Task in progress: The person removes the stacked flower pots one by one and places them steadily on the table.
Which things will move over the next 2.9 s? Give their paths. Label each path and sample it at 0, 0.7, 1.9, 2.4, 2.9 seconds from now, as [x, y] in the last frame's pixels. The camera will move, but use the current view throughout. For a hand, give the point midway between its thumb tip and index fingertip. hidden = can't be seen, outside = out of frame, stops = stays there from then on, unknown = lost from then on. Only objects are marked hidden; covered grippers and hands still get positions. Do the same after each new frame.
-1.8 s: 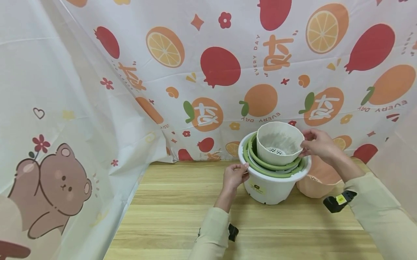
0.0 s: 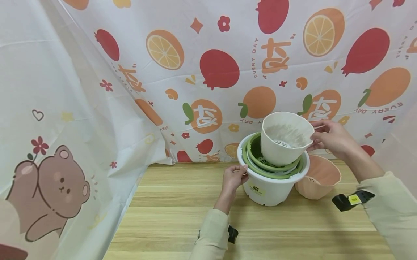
cream ribbed flower pot: [286, 139] [292, 135] [312, 138] [324, 143] hidden
right hand: [300, 130] [307, 127] [329, 133] [344, 138] unknown

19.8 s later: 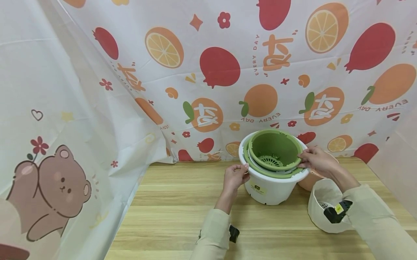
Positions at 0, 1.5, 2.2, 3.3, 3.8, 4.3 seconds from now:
small green flower pot: [276, 151] [276, 149] [277, 147] [280, 143] [281, 141] [283, 139]
right hand: [289, 156] [290, 154] [292, 150] [295, 144] [298, 141] [302, 139]

